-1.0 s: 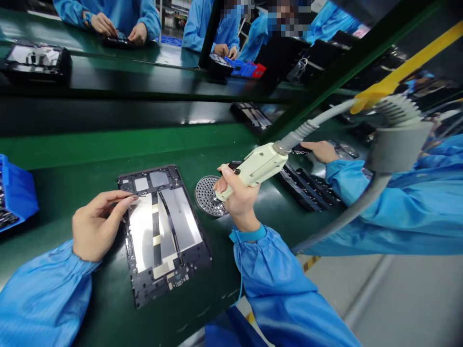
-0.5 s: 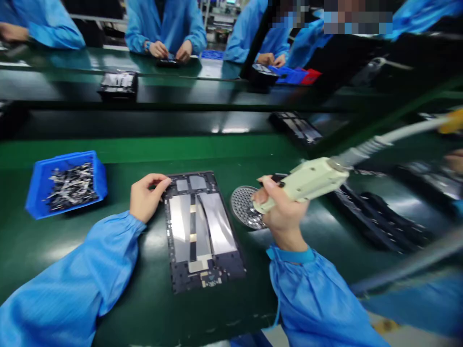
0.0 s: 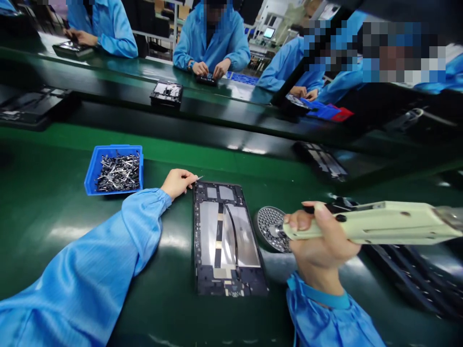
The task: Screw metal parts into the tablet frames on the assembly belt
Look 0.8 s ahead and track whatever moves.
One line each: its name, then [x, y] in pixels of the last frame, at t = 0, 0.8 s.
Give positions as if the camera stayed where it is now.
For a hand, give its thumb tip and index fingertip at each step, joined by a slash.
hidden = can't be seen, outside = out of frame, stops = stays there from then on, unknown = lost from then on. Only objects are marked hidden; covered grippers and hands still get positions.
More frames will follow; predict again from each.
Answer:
cream electric screwdriver: [373, 224] [227, 141]
right hand: [318, 205]/[307, 208] [200, 142]/[201, 149]

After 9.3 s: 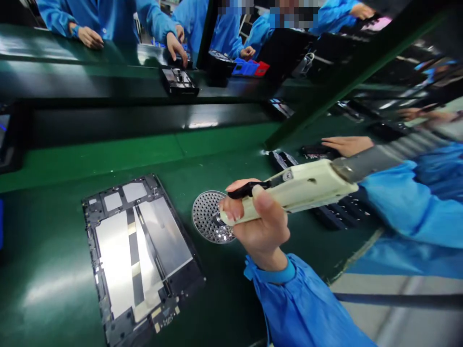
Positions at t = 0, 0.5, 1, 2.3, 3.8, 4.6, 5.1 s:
cream electric screwdriver: [297, 190] [273, 185] [264, 191] hidden [271, 196] outside [32, 156]
small metal bracket: hidden hidden hidden hidden [91, 199] [99, 200] [104, 200]
right hand: [259, 189]/[232, 192] [242, 185]/[223, 188] [235, 188]/[220, 192] unknown

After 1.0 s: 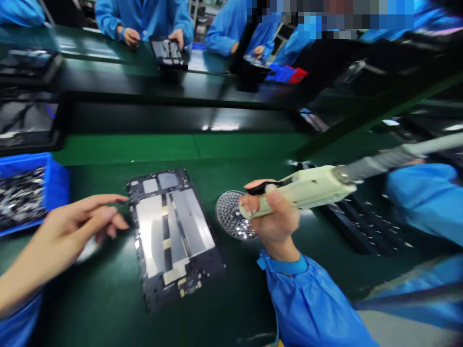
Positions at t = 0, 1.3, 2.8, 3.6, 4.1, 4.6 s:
cream electric screwdriver: [304, 190] hidden [310, 196] [135, 134] [115, 134] [112, 136]
left hand: [123, 210]/[129, 202] [178, 238]/[190, 233] [133, 175]/[130, 181] [137, 178]/[132, 185] [136, 181]/[137, 184] [134, 180]/[136, 183]

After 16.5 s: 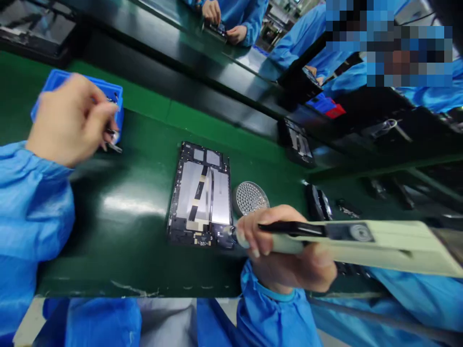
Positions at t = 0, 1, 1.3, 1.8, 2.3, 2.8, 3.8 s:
cream electric screwdriver: [351, 244] [284, 254] [331, 263] [365, 185] [322, 170] [319, 169] [330, 180]
small metal bracket: hidden [144, 189] [143, 187] [147, 180] [194, 143] [185, 142] [185, 142]
right hand: [329, 244]/[273, 221] [251, 250]/[225, 234] [300, 264]/[251, 241] [349, 166]/[312, 173] [307, 152]/[283, 169] [300, 151]/[282, 165] [314, 169]/[284, 169]

